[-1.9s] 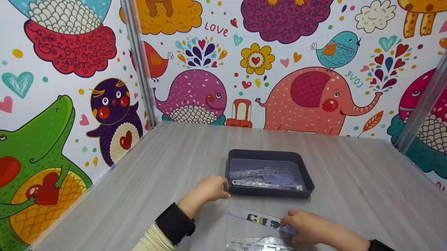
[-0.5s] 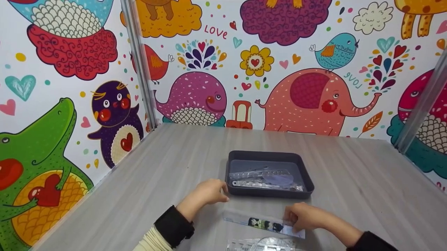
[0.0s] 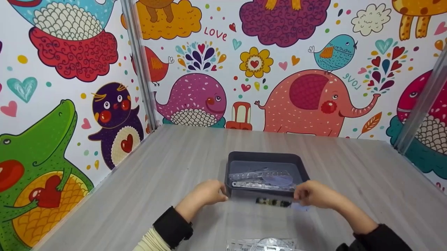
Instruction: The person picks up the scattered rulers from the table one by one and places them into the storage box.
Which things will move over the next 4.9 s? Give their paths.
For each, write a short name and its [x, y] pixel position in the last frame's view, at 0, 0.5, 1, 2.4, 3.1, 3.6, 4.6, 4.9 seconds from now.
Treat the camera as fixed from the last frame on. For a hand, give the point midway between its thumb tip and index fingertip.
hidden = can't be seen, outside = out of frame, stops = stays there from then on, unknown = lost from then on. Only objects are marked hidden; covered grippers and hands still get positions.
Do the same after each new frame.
lavender cartoon-print ruler: [271, 202] [269, 169] [268, 174] [271, 176] stops
small clear set square: hidden hidden hidden hidden hidden hidden [271, 225] [269, 198]
left hand: [225, 201] [227, 202] [226, 203] [235, 218] [248, 240] [248, 249] [250, 230] [249, 208]
right hand: [298, 204] [293, 176] [293, 182] [291, 181] [291, 185] [294, 189] [300, 192] [301, 190]

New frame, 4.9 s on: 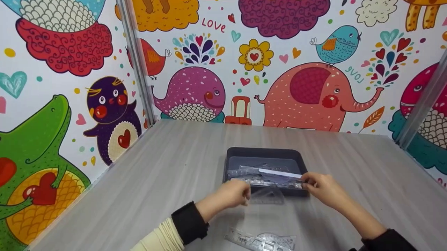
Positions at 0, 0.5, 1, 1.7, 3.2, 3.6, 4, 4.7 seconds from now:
small clear set square: [267, 196] [259, 162] [261, 168] [261, 170] hidden hidden hidden hidden
clear stencil ruler: [261, 241] [261, 241] [261, 241] [261, 241] [259, 243] [263, 238] [264, 239] [277, 201]
left hand: [247, 205] [241, 165] [245, 169] [247, 174] [226, 187] [227, 189] stops
right hand: [301, 187] [306, 188] [307, 188] [308, 191] outside [289, 250] [288, 247] [296, 210]

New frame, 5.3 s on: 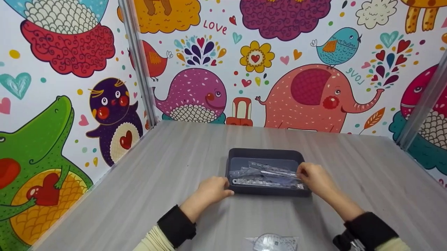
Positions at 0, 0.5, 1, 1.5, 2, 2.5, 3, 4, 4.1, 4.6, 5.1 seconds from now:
left hand: [230, 193] [231, 194] [231, 196] [233, 197] [250, 218] [263, 239] [264, 250] [261, 247] [261, 246] stops
right hand: [298, 178] [295, 174] [290, 180] [291, 173] [308, 182] [307, 184] [306, 185] [293, 209] [289, 224] outside [284, 249]

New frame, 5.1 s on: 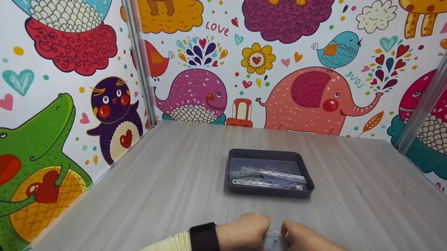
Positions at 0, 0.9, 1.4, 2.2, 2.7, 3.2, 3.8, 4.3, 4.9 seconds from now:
clear protractor: [273, 240] [274, 209] [271, 174] [267, 175] stops
left hand: [261, 243] [263, 211] [259, 174] [257, 178] [255, 176] [241, 188] [252, 217] [254, 237] [254, 240]
right hand: [283, 249] [285, 213] [280, 175] [272, 180] [280, 173] [297, 184] [287, 216] outside outside

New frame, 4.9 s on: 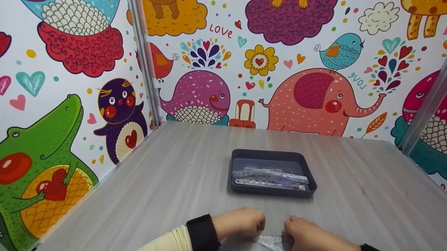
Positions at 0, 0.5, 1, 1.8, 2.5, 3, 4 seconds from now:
long clear set square: [277, 242] [276, 243] [274, 242] [274, 243] [274, 243] [276, 242] [278, 215]
left hand: [256, 239] [256, 242] [255, 240] [256, 244] [257, 241] [257, 243] [260, 223]

